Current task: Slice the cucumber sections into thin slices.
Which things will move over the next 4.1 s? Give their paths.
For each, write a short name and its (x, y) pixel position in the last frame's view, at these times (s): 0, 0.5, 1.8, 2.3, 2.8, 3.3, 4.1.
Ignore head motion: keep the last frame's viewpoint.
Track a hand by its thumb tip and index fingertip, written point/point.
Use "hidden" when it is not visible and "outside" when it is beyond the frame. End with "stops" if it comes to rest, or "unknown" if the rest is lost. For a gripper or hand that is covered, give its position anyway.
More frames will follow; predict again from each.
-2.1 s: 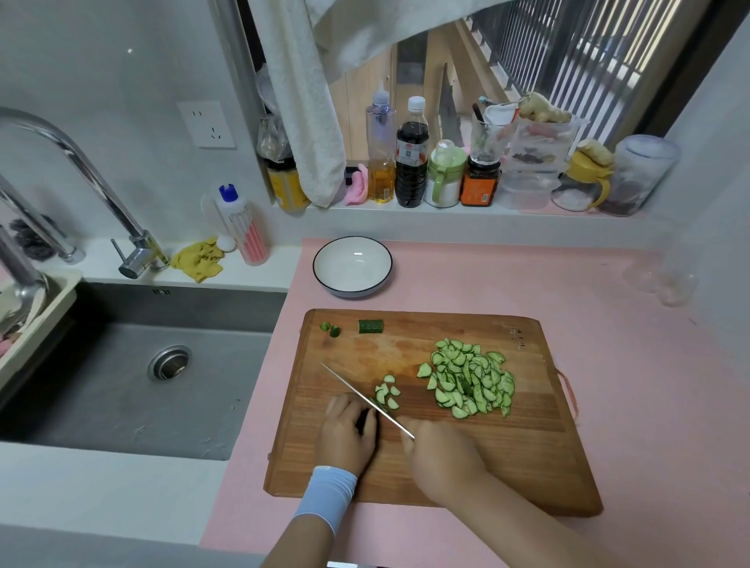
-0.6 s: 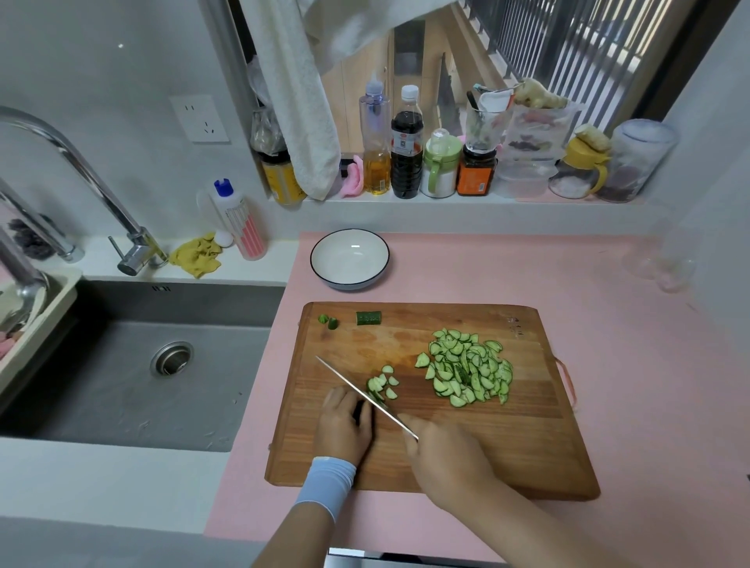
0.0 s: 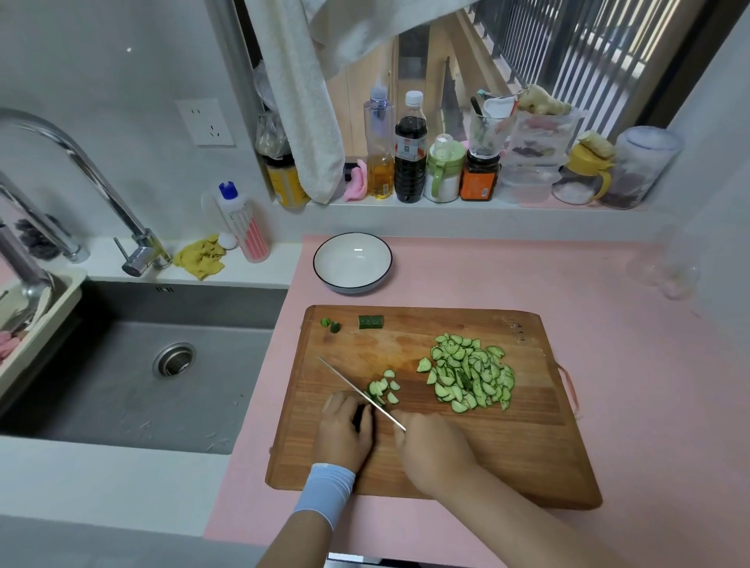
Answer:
right hand: (399, 421)/(392, 425) (406, 435)/(396, 421) (404, 433)/(394, 424) (398, 425)/(393, 427) (403, 434)/(397, 432) (396, 425)/(393, 433) (396, 427)/(398, 445)

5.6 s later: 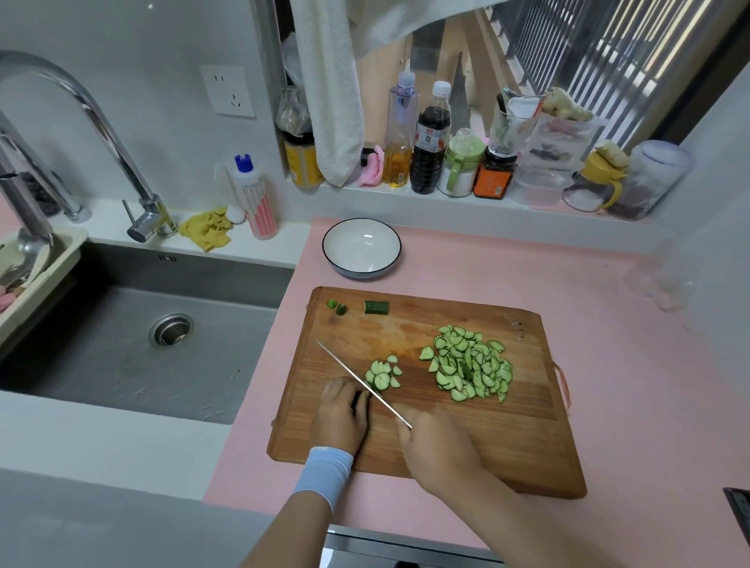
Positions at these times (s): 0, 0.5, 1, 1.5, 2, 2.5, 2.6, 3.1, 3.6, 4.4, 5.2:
cleaver with dark handle: (373, 392) (378, 398) (367, 385) (375, 393) (367, 388) (375, 387) (377, 387) (370, 383) (362, 373) (430, 356) (431, 363)
left hand: (361, 396)/(361, 395) (360, 396)/(360, 395) (362, 399)/(362, 396) (361, 400)/(361, 399) (360, 400)/(360, 398) (364, 397)/(363, 395) (364, 397)/(362, 397) (362, 396)/(361, 396) (362, 398)/(358, 396) (311, 341)/(326, 325) (387, 347)/(416, 349)
right hand: (399, 416)/(390, 408) (408, 423)/(399, 424) (393, 410)/(391, 416) (403, 422)/(394, 422) (391, 410)/(393, 426) (400, 418)/(403, 445) (402, 418)/(411, 447) (396, 412)/(403, 438) (385, 399)/(389, 420) (467, 371)/(448, 351) (471, 372)/(452, 369)

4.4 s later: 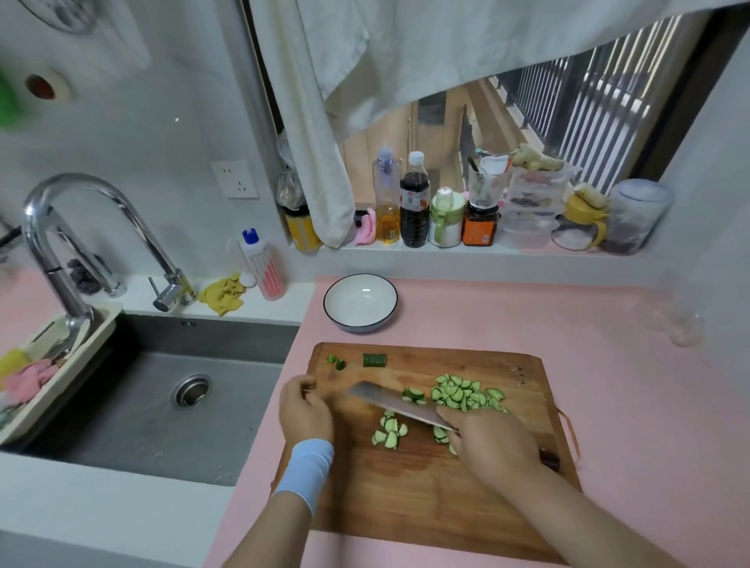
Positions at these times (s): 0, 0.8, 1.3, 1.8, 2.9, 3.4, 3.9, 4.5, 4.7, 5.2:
cleaver with dark handle: (416, 411) (419, 418) (397, 387) (428, 365) (413, 373) (402, 386) (407, 432) (389, 438) (390, 439) (399, 443)
dark green cucumber section: (374, 360) (374, 360) (374, 360) (374, 360) (379, 362) (388, 419) (398, 445) (391, 452) stops
left hand: (305, 400)/(318, 383) (377, 402)/(407, 404) (339, 360)/(355, 355) (386, 417)/(383, 398) (367, 371)/(380, 367) (384, 428)/(387, 414) (396, 448)/(393, 446) (392, 452)/(396, 439) stops
right hand: (453, 425)/(434, 405) (458, 426)/(440, 424) (429, 409)/(425, 424) (442, 390)/(440, 397) (429, 406)/(431, 434) (419, 419)/(417, 445) (434, 457)/(428, 465) (420, 467)/(414, 438) (422, 470)/(416, 440) (430, 474)/(423, 448)

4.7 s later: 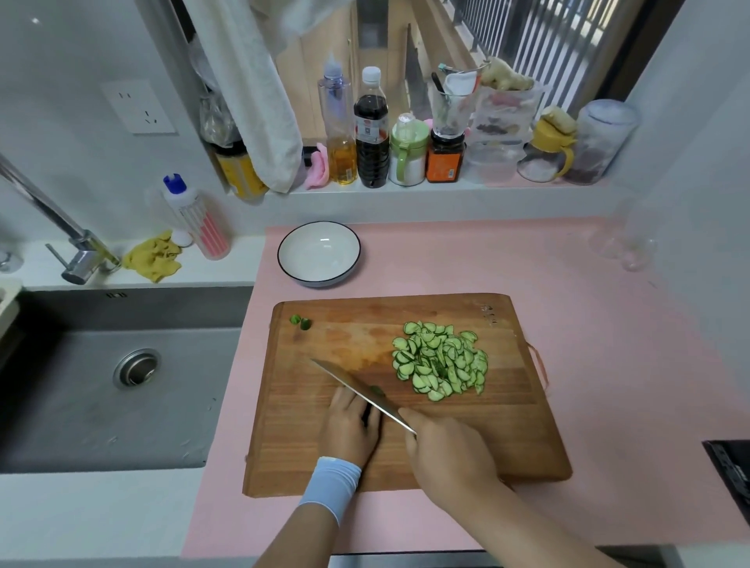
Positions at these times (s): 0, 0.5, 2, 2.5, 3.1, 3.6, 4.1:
cleaver with dark handle: (370, 397) (380, 400) (370, 393) (386, 410) (370, 394) (383, 410) (372, 399)
right hand: (407, 424)/(397, 394) (414, 426)/(404, 401) (401, 417)/(389, 396) (418, 437)/(406, 410) (398, 419)/(388, 398) (415, 436)/(403, 412) (400, 421)/(391, 399)

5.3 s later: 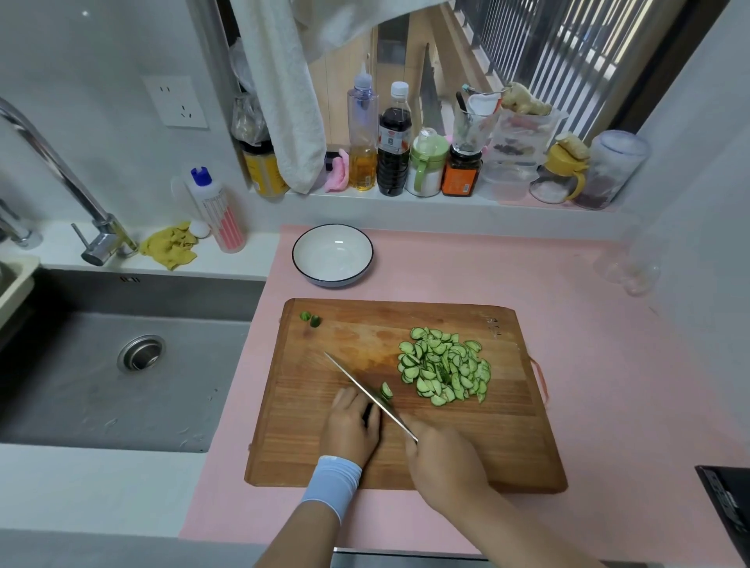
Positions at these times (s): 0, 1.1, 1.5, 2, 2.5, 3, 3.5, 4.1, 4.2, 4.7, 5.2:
cleaver with dark handle: (377, 402) (377, 404) (385, 408) (376, 404) (383, 410) (373, 401) (390, 420) (375, 405) (378, 410) (384, 412) (376, 407)
left hand: (372, 409)/(376, 397) (370, 409)/(372, 400) (368, 408)/(370, 406) (368, 410)/(371, 404) (368, 409)/(369, 403) (367, 409)/(368, 408) (368, 410)/(370, 405) (367, 411)/(368, 408) (367, 411)/(370, 402) (366, 412)/(367, 410) (365, 413)/(365, 412)
right hand: (405, 429)/(395, 405) (408, 431)/(397, 407) (417, 439)/(409, 442) (406, 429)/(395, 409) (416, 442)/(409, 446) (402, 427)/(392, 411) (422, 447)/(410, 436) (406, 430)/(395, 423) (407, 437)/(395, 418) (417, 443)/(411, 453) (407, 436)/(392, 416)

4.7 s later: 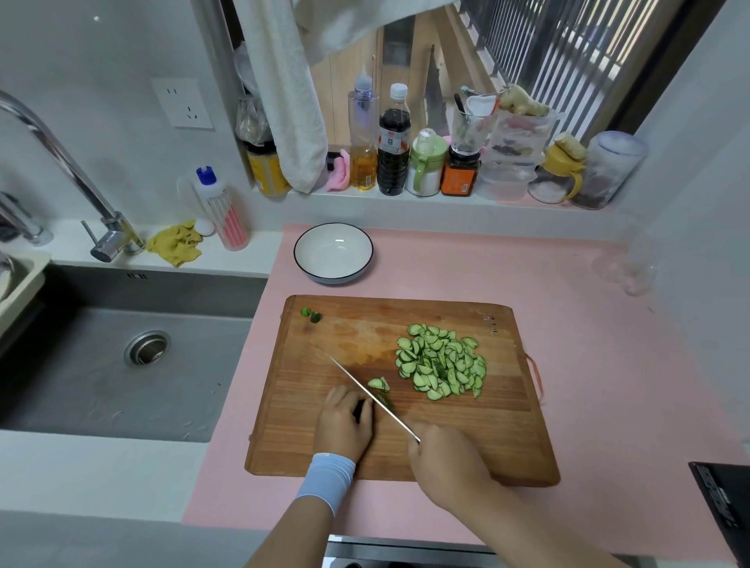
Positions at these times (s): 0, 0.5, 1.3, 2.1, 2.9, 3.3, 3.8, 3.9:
right hand: (412, 434)/(407, 444) (402, 427)/(389, 408) (401, 424)/(395, 432) (405, 429)/(397, 428) (413, 439)/(412, 455) (399, 425)/(391, 431) (409, 439)/(399, 438) (413, 443)/(402, 437)

